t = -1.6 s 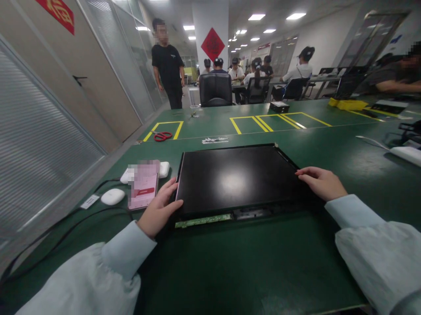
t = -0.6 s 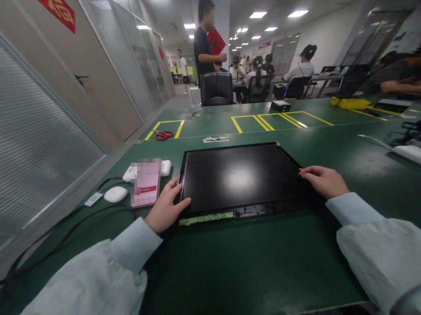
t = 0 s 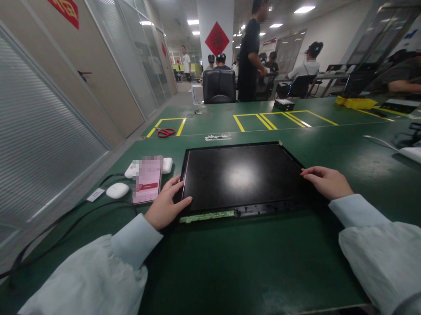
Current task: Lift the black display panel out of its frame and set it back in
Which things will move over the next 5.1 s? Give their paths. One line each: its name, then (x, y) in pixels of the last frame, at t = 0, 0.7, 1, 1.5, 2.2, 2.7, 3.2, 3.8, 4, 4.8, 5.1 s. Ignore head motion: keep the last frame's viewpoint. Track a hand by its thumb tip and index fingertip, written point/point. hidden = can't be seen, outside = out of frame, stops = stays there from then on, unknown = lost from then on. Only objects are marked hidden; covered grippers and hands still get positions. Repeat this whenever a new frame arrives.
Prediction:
left hand: (191, 197)/(188, 183) (196, 214)/(193, 183) (200, 233)/(200, 188) (200, 226)/(201, 192) (182, 198)/(182, 182) (183, 193)/(177, 173) (187, 198)/(181, 179) (189, 200)/(182, 180) (189, 200)/(182, 179) (181, 192)/(176, 177) (184, 193)/(178, 178)
right hand: (304, 174)/(301, 175) (304, 174)/(300, 173) (289, 180)/(282, 168) (288, 181)/(282, 170) (304, 176)/(305, 169) (303, 176)/(303, 174) stops

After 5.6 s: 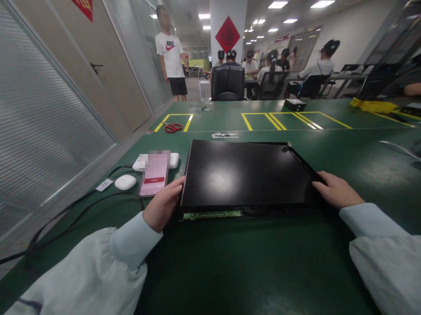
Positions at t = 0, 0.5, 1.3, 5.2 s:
black display panel: (246, 173) (246, 173) (254, 160) hidden
left hand: (188, 186)/(197, 176) (191, 196)/(193, 175) (181, 190)/(186, 164) (201, 216)/(205, 202)
right hand: (313, 180)/(310, 178) (313, 180)/(310, 175) (333, 168)/(328, 165) unknown

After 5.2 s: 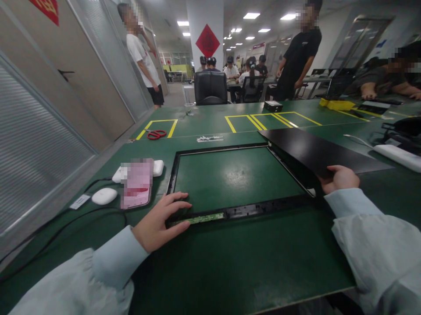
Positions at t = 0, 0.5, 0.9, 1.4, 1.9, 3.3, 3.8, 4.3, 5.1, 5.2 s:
black display panel: hidden hidden (300, 143) (266, 158) (251, 171) (247, 172) stops
left hand: (187, 222)/(191, 207) (180, 210)/(188, 199) (179, 206)/(183, 192) (168, 193)/(170, 186) (171, 196)/(170, 183) (170, 194)/(173, 185) (168, 194)/(173, 186) (168, 194)/(173, 185) (170, 196)/(175, 186) (171, 199)/(175, 186)

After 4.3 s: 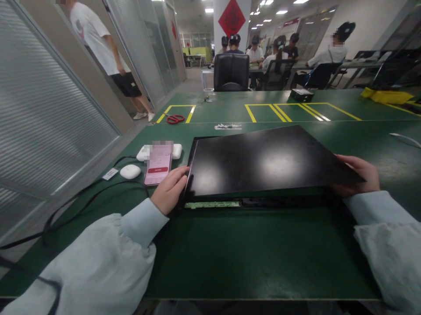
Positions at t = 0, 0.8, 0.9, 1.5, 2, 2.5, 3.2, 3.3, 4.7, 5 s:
black display panel: (267, 163) (266, 162) (267, 161) (269, 160) (268, 162) (267, 163) (264, 164) (259, 166) (250, 168) (249, 168)
left hand: (187, 176)/(190, 168) (188, 178)/(192, 169) (189, 181)/(193, 170) (188, 185)/(192, 170) stops
right hand: (335, 157)/(332, 149) (334, 161)/(324, 147) (335, 161)/(324, 147) (338, 161)/(328, 146) (336, 161)/(326, 147) (332, 160)/(323, 148) (331, 166)/(328, 150) (331, 166)/(331, 150) (321, 167)/(317, 161) (321, 167)/(318, 161)

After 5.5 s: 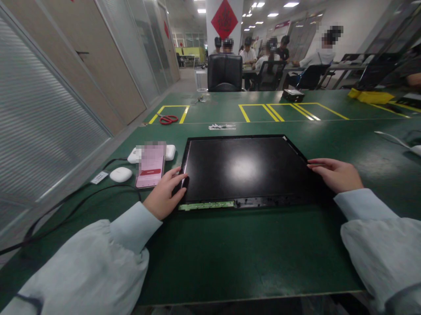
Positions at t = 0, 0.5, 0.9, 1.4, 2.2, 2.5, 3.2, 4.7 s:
left hand: (184, 188)/(188, 176) (184, 188)/(187, 176) (183, 188)/(187, 176) (182, 188)/(189, 175) (181, 186)/(189, 176) (182, 187)/(189, 177) (182, 180)/(176, 158) (186, 181)/(187, 168)

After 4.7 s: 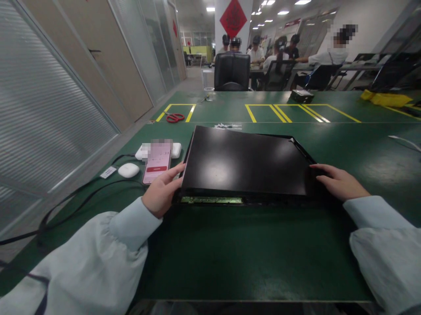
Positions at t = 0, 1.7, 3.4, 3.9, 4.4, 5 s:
black display panel: (246, 164) (258, 156) (350, 147) (357, 148) (363, 150) (357, 150)
left hand: (193, 179)/(193, 166) (192, 185)/(194, 164) (204, 206)/(198, 173) (197, 193)/(176, 203) (192, 189)/(170, 194) (192, 190)/(172, 198)
right hand: (317, 175)/(308, 167) (334, 169)/(331, 160) (384, 161)/(390, 156) unknown

